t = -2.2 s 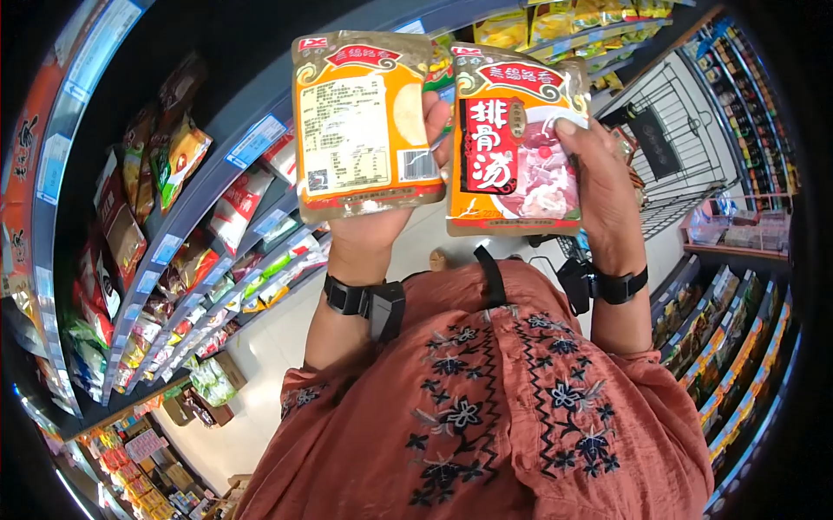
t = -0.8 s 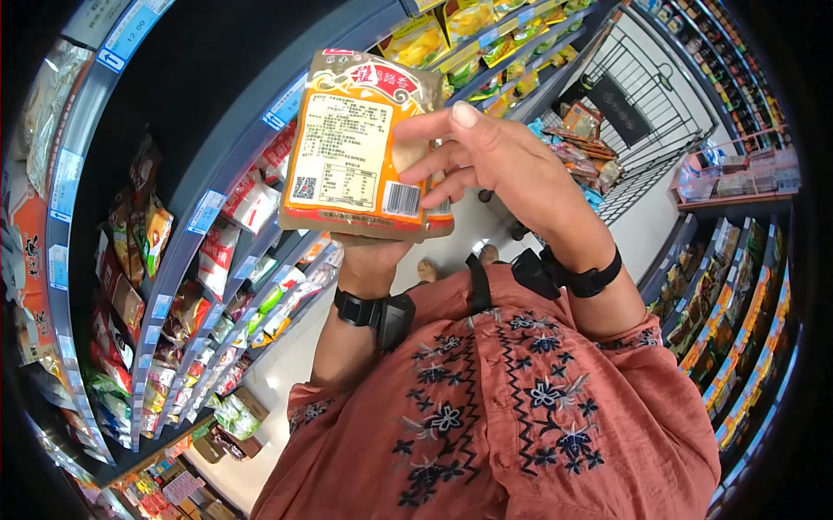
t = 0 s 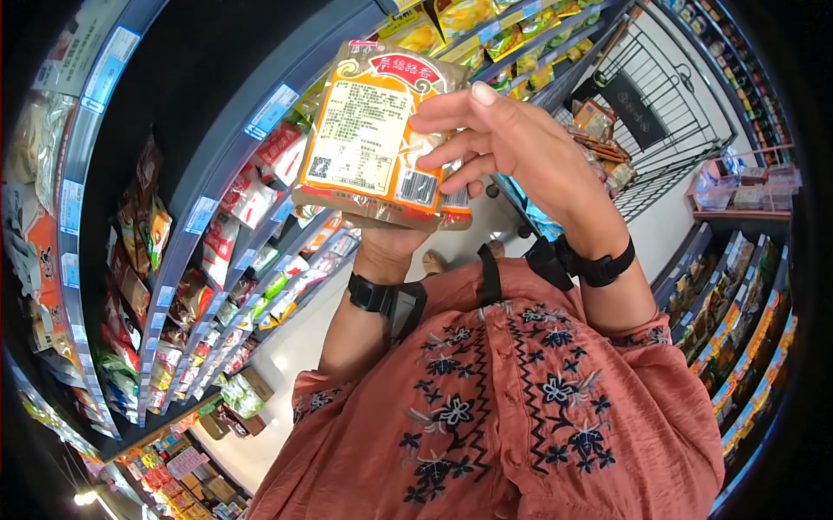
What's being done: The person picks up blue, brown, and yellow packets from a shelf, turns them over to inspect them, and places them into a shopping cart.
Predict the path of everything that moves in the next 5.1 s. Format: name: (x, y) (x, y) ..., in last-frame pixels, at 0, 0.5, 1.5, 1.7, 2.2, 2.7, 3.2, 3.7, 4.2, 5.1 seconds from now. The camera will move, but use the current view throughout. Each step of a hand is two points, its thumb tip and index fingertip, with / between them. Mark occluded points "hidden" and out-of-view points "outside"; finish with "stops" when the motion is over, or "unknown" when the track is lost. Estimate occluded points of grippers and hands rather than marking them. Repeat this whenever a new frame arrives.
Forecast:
orange-brown soup seasoning packet with white back label: (380, 134) (419, 117) (591, 151) (588, 150) hidden hidden hidden hidden hidden hidden
red-brown pork rib soup packet: (456, 208) (478, 190) (595, 153) (593, 153) hidden hidden hidden hidden hidden hidden
green-brown chicken soup packet: (158, 231) (158, 231) (158, 231) (158, 231) (158, 231) (158, 231) (158, 231) (158, 231) (158, 231) (193, 225)
left hand: (356, 143)/(430, 114) (385, 138)/(440, 118) (398, 138)/(369, 108) (267, 157)/(251, 143) (135, 256)/(129, 265) (141, 286)/(129, 299) (133, 291)/(128, 307) (134, 283)/(136, 283) (147, 268)/(151, 272) (153, 310)/(160, 309)
right hand: (485, 81)/(430, 121) (514, 75)/(466, 101) (611, 163)/(604, 151) (600, 168)/(598, 162) (562, 121)/(552, 123) (436, 100)/(429, 108) (393, 131)/(388, 136) (343, 149)/(341, 153) (331, 171)/(328, 176) (179, 266)/(182, 257)

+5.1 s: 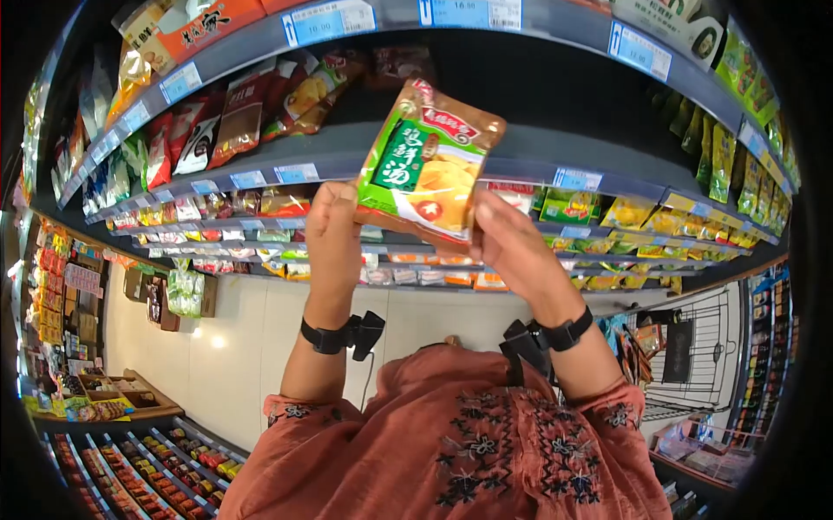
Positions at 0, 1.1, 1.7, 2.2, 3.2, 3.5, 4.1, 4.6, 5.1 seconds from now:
green-brown chicken soup packet: (427, 164) (481, 205) (466, 210) (460, 211) (463, 206) (461, 208) (457, 205) (461, 205) (456, 211)
left hand: (347, 187)/(355, 196) (430, 218)/(440, 218) (420, 230)/(429, 221) (411, 229)/(421, 226) (408, 239)/(418, 238) (405, 241)/(416, 238) (399, 240)/(411, 233) (400, 243)/(408, 238) (394, 231)/(401, 235)
right hand: (480, 207)/(456, 193) (495, 242)/(484, 218) (477, 245)/(466, 222) (472, 238)/(459, 222) (483, 231)/(470, 215) (481, 232)/(467, 219) (475, 228)/(463, 213) (474, 228)/(463, 213) (470, 234)/(459, 221)

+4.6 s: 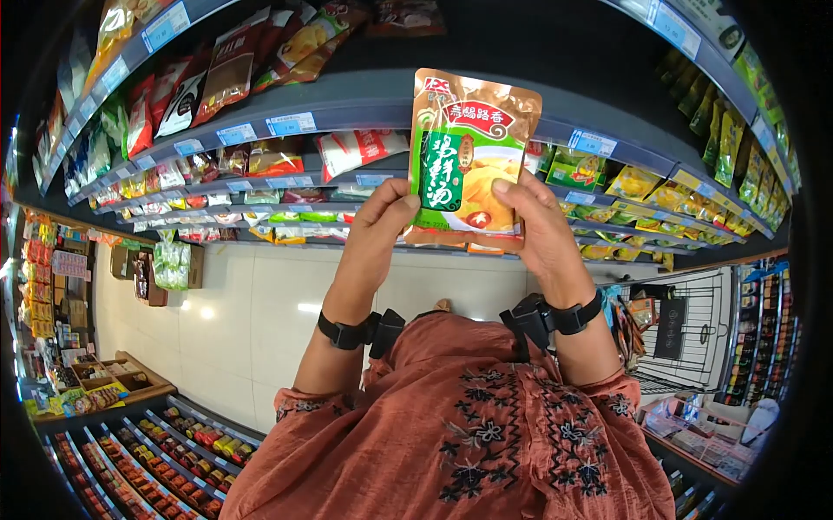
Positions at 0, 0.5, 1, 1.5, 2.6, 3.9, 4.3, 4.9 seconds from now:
green-brown chicken soup packet: (472, 160) (465, 168) (450, 169) (442, 160) (405, 143) (370, 134) (382, 129) (395, 123)
left hand: (412, 196)/(421, 191) (408, 183)/(414, 188) (394, 188)/(400, 195) (388, 175)/(396, 174) (383, 195)/(389, 178) (356, 189)/(355, 177) (366, 186)/(365, 171) (379, 169)/(384, 159)
right hand: (498, 182)/(483, 166) (493, 189)/(478, 174) (482, 188)/(466, 170) (478, 203)/(463, 171) (440, 180)/(427, 150) (480, 179)/(472, 141) (490, 178)/(483, 134) (532, 177)/(529, 137)

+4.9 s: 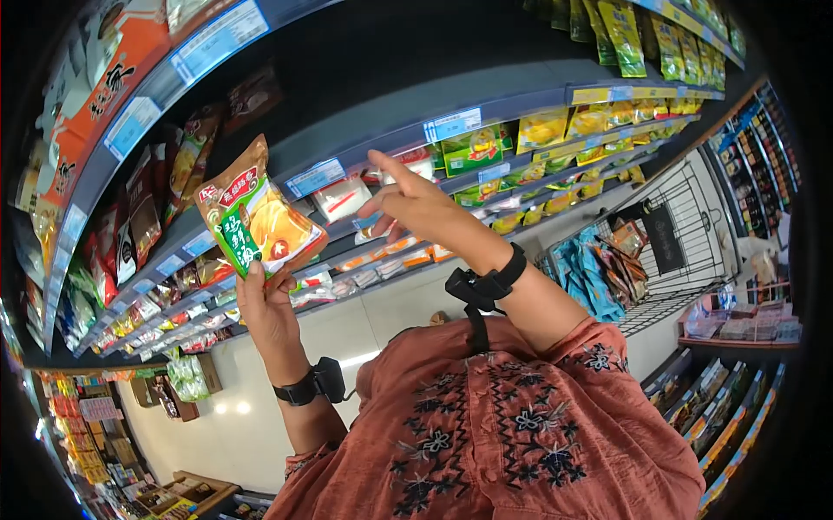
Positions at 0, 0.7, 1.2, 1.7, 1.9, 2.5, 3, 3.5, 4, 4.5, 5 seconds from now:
green-brown chicken soup packet: (258, 214) (337, 139) (431, 86) (367, 103) (383, 92) (332, 96) (249, 103) stops
red-brown pork rib soup packet: (254, 97) (254, 97) (254, 97) (254, 97) (254, 97) (261, 98) (309, 73) (342, 116) (373, 135) (383, 150) (397, 172)
left hand: (251, 265)/(257, 252) (307, 206)/(307, 187) (296, 152)/(303, 146) (254, 144)/(247, 100) (257, 138)/(251, 91) (251, 108)/(254, 90) (299, 82)/(295, 92) (216, 140)/(196, 124) (164, 163)/(148, 161) (157, 171)/(155, 158) (199, 164)/(189, 154)
right hand: (383, 201)/(378, 159) (410, 149)/(397, 137) (416, 125)/(397, 117) (414, 128)/(394, 126) (435, 112)/(417, 112) (388, 99)/(376, 106) (326, 67)/(323, 87) (375, 96)/(361, 91) (419, 117)/(399, 106) (428, 133)/(410, 125) (450, 154)/(435, 145)

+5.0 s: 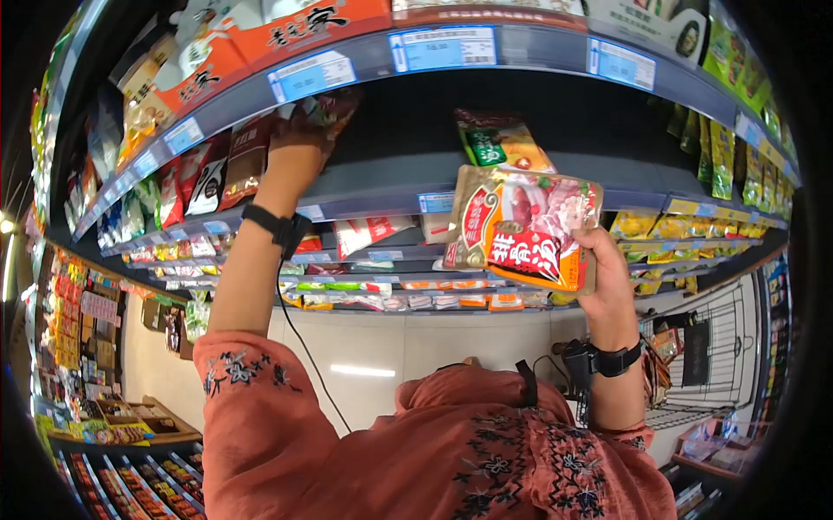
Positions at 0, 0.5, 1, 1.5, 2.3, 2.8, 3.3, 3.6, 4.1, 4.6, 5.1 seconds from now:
green-brown chicken soup packet: (501, 143) (518, 153) (365, 113) (315, 137) stops
red-brown pork rib soup packet: (525, 227) (562, 261) (559, 259) (532, 258) (507, 293) (486, 252) (508, 251) (533, 259) (631, 314) (653, 366) (657, 382)
left hand: (331, 141)/(323, 127) (475, 140)/(465, 149) (321, 97)/(322, 93) (312, 142)/(296, 124) (454, 285)/(461, 279) (437, 273)/(446, 261) (454, 266)/(469, 255) (509, 288)/(518, 276) (601, 330)/(600, 329) (591, 375)/(587, 367) (599, 408)/(593, 400)
right hand: (580, 232)/(569, 220) (617, 275)/(610, 257) (614, 275)/(607, 260) (582, 265)/(572, 251) (559, 267)/(531, 254) (535, 254)/(517, 250) (563, 262)/(550, 253) (598, 291)/(589, 274) (672, 353)/(666, 335) (681, 379)/(677, 371) (623, 374)/(612, 374)

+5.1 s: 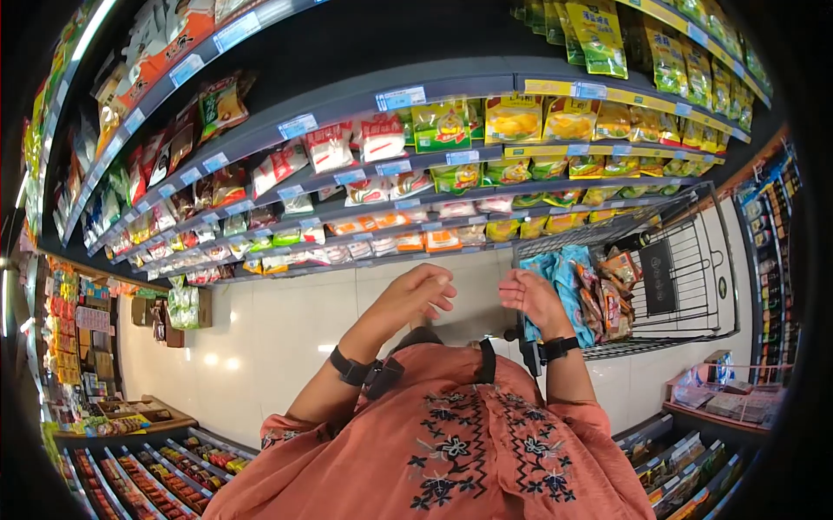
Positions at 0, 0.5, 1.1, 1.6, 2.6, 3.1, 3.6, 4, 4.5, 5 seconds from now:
left hand: (442, 277)/(449, 278) (451, 293)/(454, 296) (451, 274)/(452, 280) (372, 190)/(354, 173) (421, 231)/(410, 211) (487, 202)/(482, 174) (508, 142)/(505, 114) (505, 147)/(502, 121) (480, 269)/(472, 272) (439, 276)/(436, 267)
right hand: (523, 272)/(512, 274) (530, 286)/(517, 287) (554, 288)/(540, 287) (559, 268)/(548, 270) (554, 263)/(542, 264) (594, 302)/(583, 298) (605, 344)/(596, 340) (602, 333)/(593, 327) (606, 323)/(599, 323) (618, 326)/(617, 320)

